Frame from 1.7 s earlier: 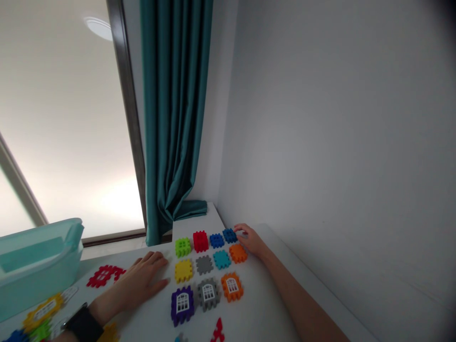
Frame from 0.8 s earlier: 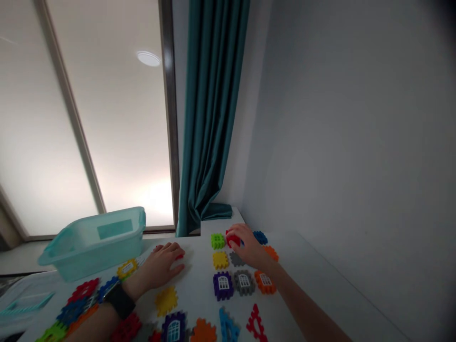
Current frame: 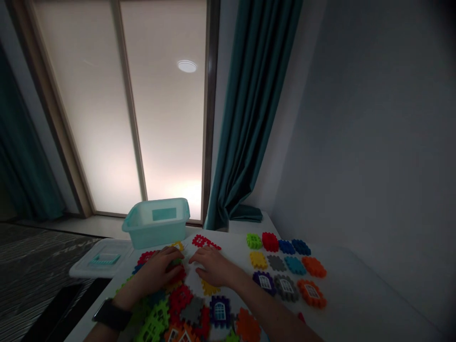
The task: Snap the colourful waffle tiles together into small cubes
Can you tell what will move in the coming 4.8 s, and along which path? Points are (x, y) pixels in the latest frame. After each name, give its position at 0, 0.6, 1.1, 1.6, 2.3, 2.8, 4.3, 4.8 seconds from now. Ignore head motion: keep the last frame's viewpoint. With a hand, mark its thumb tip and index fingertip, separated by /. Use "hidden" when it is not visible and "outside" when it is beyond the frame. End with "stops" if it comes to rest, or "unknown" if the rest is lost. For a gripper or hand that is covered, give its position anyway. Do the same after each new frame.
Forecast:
red square window tile: (179, 276) (179, 276) (175, 275) (174, 272) (181, 260) (195, 262) (201, 262) (203, 279)
left hand: (180, 269)/(185, 263) (174, 275)/(174, 268) (171, 287)/(173, 272) (171, 285)/(172, 271) (177, 275)/(176, 258) (188, 276)/(190, 255) (189, 271)/(192, 265) (189, 278)/(196, 273)
right hand: (198, 271)/(189, 266) (184, 284)/(178, 275) (186, 284)/(183, 276) (183, 281)/(182, 274) (191, 269)/(185, 262) (206, 273)/(195, 255) (206, 278)/(202, 255) (212, 293)/(201, 266)

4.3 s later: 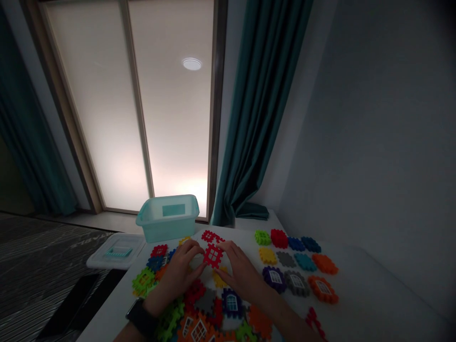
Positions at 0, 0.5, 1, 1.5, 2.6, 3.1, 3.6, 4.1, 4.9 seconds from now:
red square window tile: (213, 256) (215, 272) (214, 262) (214, 268) (210, 257) (214, 259) (213, 260) (214, 260) (226, 250)
left hand: (202, 264)/(205, 259) (202, 271)/(208, 267) (205, 275)/(209, 254) (206, 278)/(210, 259) (202, 269)/(206, 253) (205, 265)/(204, 265) (206, 260)/(202, 270) (209, 269)/(207, 266) (217, 264)/(220, 248)
right hand: (219, 271)/(214, 249) (224, 285)/(213, 260) (218, 279)/(215, 257) (224, 276)/(214, 259) (221, 267)/(217, 260) (224, 259)/(220, 262) (222, 255)/(223, 262) (226, 264)/(218, 265) (237, 258)/(229, 250)

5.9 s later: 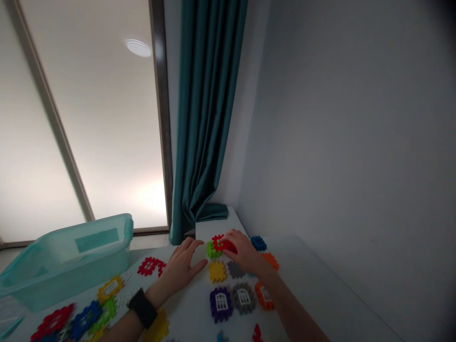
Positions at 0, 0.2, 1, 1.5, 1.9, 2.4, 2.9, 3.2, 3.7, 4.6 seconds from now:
red square window tile: (221, 243) (229, 240) stops
red triangular waffle tile: (162, 267) (162, 267) (162, 267) (162, 267) (162, 267) (162, 267) (162, 267) (162, 267) (162, 267) (162, 289)
left hand: (204, 261)/(205, 247) (210, 260)/(214, 246) (224, 256)/(225, 248) (225, 256)/(226, 248) (225, 257)/(225, 248) (214, 262)/(217, 250) (171, 272)/(176, 263) (141, 292)/(153, 276) (136, 298)/(147, 280) (144, 303)/(155, 285)
right hand: (225, 251)/(221, 245) (234, 246)/(229, 241) (235, 247)/(231, 242) (236, 247)/(231, 242) (236, 248)/(232, 243) (227, 247)/(222, 242) (201, 264)/(197, 259) (179, 279)/(175, 275) (163, 286)/(162, 278) (169, 299)/(160, 293)

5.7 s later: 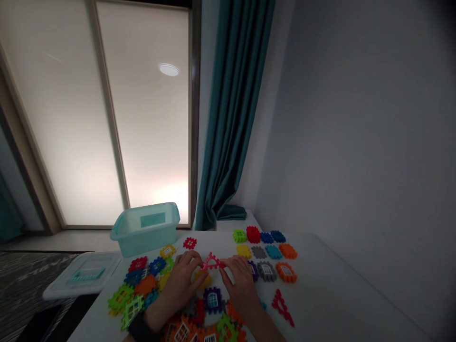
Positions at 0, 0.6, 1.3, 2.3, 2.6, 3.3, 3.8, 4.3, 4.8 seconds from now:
red triangular waffle tile: (212, 262) (211, 266) (198, 259) (205, 273) (200, 264) (204, 273) (198, 269) (199, 282) (198, 284)
left hand: (204, 272)/(204, 273) (203, 273)/(204, 269) (194, 265)/(194, 261) (197, 271)/(196, 276) (193, 261)/(192, 277) (197, 272)/(196, 279) (190, 260)/(188, 268) (193, 272)/(193, 278) (194, 270)/(195, 273)
right hand: (223, 268)/(218, 266) (222, 273)/(216, 271) (211, 269)/(205, 266) (216, 271)/(211, 273) (215, 270)/(212, 260) (217, 272)/(213, 276) (208, 287)/(201, 288) (211, 284)/(203, 281) (209, 291)/(202, 283)

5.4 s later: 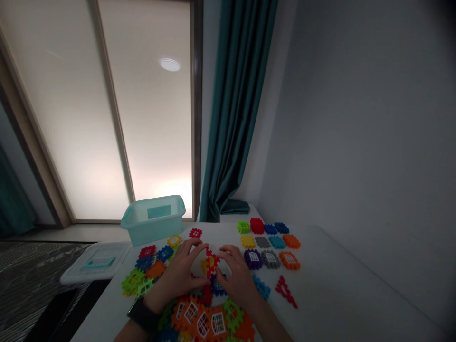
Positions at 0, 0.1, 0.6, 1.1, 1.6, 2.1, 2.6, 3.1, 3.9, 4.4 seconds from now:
red triangular waffle tile: (212, 261) (212, 261) (215, 255) (212, 266) (209, 267) (215, 260) (212, 264) (221, 265) (286, 287) (284, 286)
left hand: (207, 282)/(208, 247) (207, 279)/(207, 247) (205, 266)/(208, 261) (205, 286)/(214, 251) (213, 284)/(214, 252) (208, 261)/(208, 268) (207, 260)/(203, 270) (216, 262)/(211, 274) (253, 285)/(257, 285) (253, 280)/(257, 279)
right hand: (221, 268)/(215, 260) (221, 266)/(215, 259) (223, 258)/(221, 260) (220, 266)/(222, 272) (211, 268)/(215, 269) (216, 261)/(218, 266) (219, 282)/(212, 255) (222, 273)/(217, 266) (294, 297)/(287, 288) (288, 297)/(281, 292)

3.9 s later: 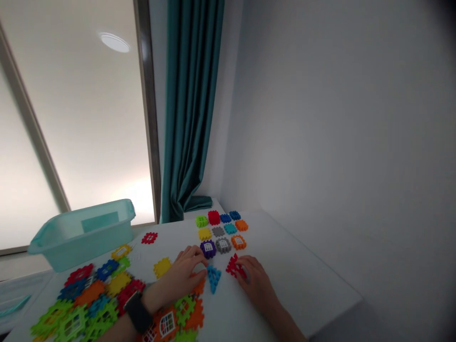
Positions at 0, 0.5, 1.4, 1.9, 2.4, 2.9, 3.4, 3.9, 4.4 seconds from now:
solid orange square waffle tile: (199, 285) (199, 285) (199, 285) (199, 285) (199, 285) (195, 282) (191, 276) (168, 263) (166, 259)
left hand: (204, 273)/(208, 272) (203, 269)/(208, 267) (203, 269)/(208, 265) (201, 272)/(206, 268) (181, 274)/(186, 271) (171, 277)/(174, 278) (166, 276)/(170, 276) (159, 279)/(164, 257) (158, 274)/(161, 252)
right hand: (240, 272)/(235, 267) (235, 274)/(231, 271) (235, 275)/(231, 272) (236, 271)/(231, 265) (208, 283)/(199, 278) (198, 294)/(193, 283) (199, 286)/(190, 276) (179, 273)/(160, 259) (179, 273)/(171, 249)

